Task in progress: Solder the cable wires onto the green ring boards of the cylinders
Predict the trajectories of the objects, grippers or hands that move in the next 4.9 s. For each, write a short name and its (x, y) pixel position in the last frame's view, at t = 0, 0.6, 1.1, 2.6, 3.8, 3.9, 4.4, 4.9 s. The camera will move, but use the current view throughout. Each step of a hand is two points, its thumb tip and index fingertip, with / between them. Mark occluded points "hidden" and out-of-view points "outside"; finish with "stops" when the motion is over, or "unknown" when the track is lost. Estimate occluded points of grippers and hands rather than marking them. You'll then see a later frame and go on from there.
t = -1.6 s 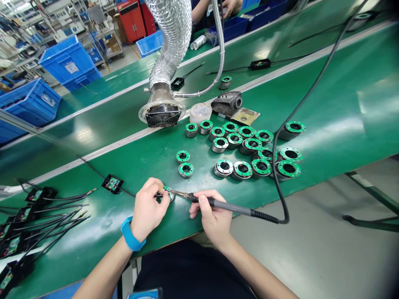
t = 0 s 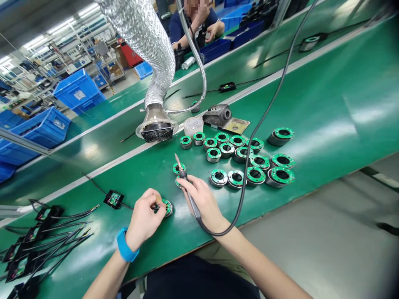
soldering iron: (189, 193) (189, 195) (183, 183) (191, 195) (188, 218) (187, 217) (180, 206) (224, 226)
cylinder with green ring board: (166, 208) (113, 203) hidden (31, 183) stops
black circuit box with cables: (113, 199) (97, 199) (57, 172) (13, 194) stops
cylinder with green ring board: (180, 182) (179, 184) (179, 185) (182, 188) (166, 199) (166, 198) (168, 201) (168, 201)
black circuit box with cables: (49, 213) (49, 213) (49, 213) (91, 192) (117, 210) (117, 210) (112, 209) (113, 204)
left hand: (163, 205)/(162, 211) (155, 206)/(154, 194) (108, 145)/(104, 141) (126, 216)/(127, 209) (164, 208)/(166, 210) (163, 207)/(165, 209) (165, 199)/(167, 203) (165, 200)/(167, 203)
right hand: (186, 189)/(176, 180) (181, 190)/(176, 179) (178, 188)/(174, 178) (180, 192)/(178, 182) (169, 207)/(172, 208) (170, 208)/(172, 209) (168, 205)/(165, 190) (198, 211)/(192, 213)

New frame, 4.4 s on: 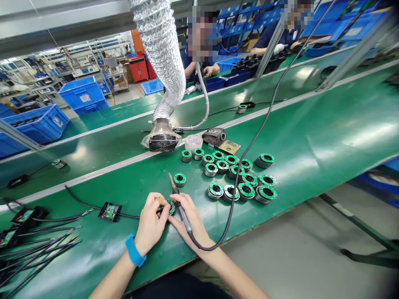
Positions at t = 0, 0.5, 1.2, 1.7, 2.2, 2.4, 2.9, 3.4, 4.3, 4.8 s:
soldering iron: (183, 213) (224, 233) (226, 228) (223, 228) (226, 229) (222, 226) (228, 226) (228, 228) (225, 226) (217, 220)
right hand: (169, 212)/(170, 196) (200, 217)/(194, 220) (204, 213)/(198, 216) (201, 212)/(195, 215) (202, 212)/(196, 214) (199, 210)/(193, 213) (206, 210)/(199, 213) (207, 210)/(201, 212) (205, 211)/(199, 212) (197, 202)/(192, 199)

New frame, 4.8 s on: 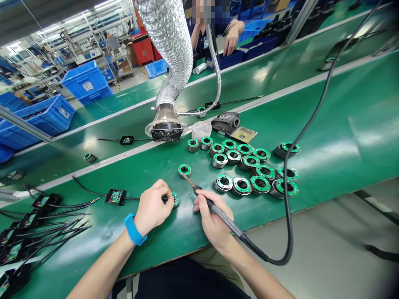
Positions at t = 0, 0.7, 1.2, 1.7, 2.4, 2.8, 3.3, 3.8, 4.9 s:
soldering iron: (221, 216) (197, 192) (192, 190) (186, 188) (199, 197) (195, 199) (176, 194) (173, 195) (194, 212)
cylinder with green ring board: (173, 199) (119, 160) (90, 128) (79, 157) stops
black circuit box with cables: (115, 197) (87, 186) (93, 156) (52, 177) stops
cylinder with green ring board: (90, 158) (90, 158) (90, 158) (90, 158) (90, 158) (90, 158) (162, 192) (163, 197) (170, 208)
black circuit box with cables: (213, 105) (213, 105) (213, 105) (213, 105) (213, 105) (181, 137) (94, 225) (102, 194) (107, 221)
left hand: (170, 196)/(170, 203) (143, 169)/(140, 164) (137, 132)/(131, 131) (71, 163)/(64, 163) (145, 153)/(144, 157) (126, 149)/(124, 150) (37, 165)/(51, 165) (97, 173)/(98, 175) (165, 209)/(169, 211)
right hand: (200, 196)/(195, 192) (188, 188)/(185, 183) unknown

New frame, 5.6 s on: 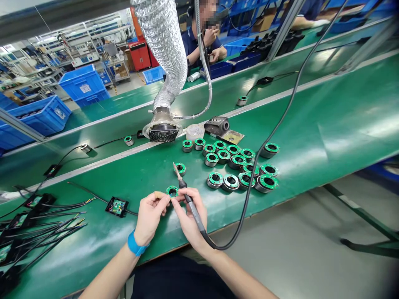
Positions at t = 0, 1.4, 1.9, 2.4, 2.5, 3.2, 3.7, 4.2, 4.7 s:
soldering iron: (193, 208) (227, 211) (230, 208) (226, 209) (225, 211) (206, 202) (184, 197) (221, 210) (221, 207)
left hand: (170, 195)/(169, 200) (173, 189)/(173, 194) (174, 189)/(174, 194) (174, 187)/(173, 193) (174, 188)/(173, 193) (174, 188)/(173, 193) (171, 191)/(173, 194) (170, 192)/(172, 198) (170, 192)/(172, 198)
right hand: (175, 200)/(179, 193) (206, 198)/(200, 200) (210, 196)/(204, 198) (204, 196)/(198, 198) (203, 197)/(198, 199) (190, 193)/(187, 182) (174, 197)/(171, 179) (199, 194)/(191, 195) (203, 193)/(193, 198)

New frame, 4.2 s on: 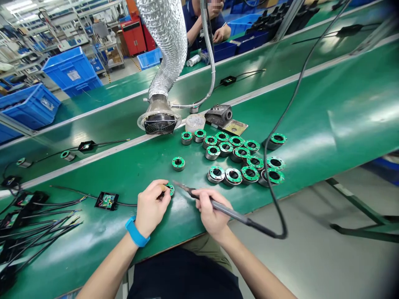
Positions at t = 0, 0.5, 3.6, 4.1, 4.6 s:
soldering iron: (223, 208) (222, 205) hidden hidden (170, 192)
cylinder with green ring board: (169, 190) (169, 191) (88, 131) stops
cylinder with green ring board: (67, 155) (67, 155) (92, 169) (138, 174) (138, 174)
black circuit box with cables: (87, 146) (87, 146) (87, 146) (38, 180) (2, 206)
left hand: (168, 189)/(170, 195) (168, 189)/(169, 195) (102, 171)/(98, 167) unknown

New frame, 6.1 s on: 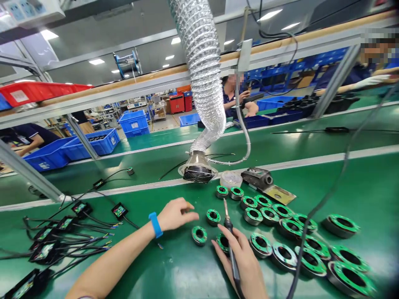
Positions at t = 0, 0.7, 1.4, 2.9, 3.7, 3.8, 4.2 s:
soldering iron: (233, 257) (235, 247) (226, 250) (231, 268) (215, 258) (220, 260) outside
cylinder with green ring board: (223, 243) (228, 240) hidden (234, 236) stops
cylinder with green ring board: (199, 235) (199, 235) (199, 235) (199, 235) (202, 243) stops
black circuit box with cables: (120, 211) (120, 211) (120, 211) (155, 216) (153, 214) stops
black circuit box with cables: (215, 152) (215, 152) (134, 178) (129, 206) stops
left hand: (198, 216)/(193, 209) (141, 177)/(139, 174) (172, 176)/(170, 176) (204, 244)/(198, 245) (202, 240)/(201, 244) (203, 242)/(201, 246) (204, 243)/(201, 248)
right hand: (219, 241)/(219, 225) (220, 242)/(222, 228) (213, 247)/(212, 232) (207, 242)/(211, 238) (196, 247)/(201, 229) (199, 250)/(204, 230) (245, 270)/(232, 271)

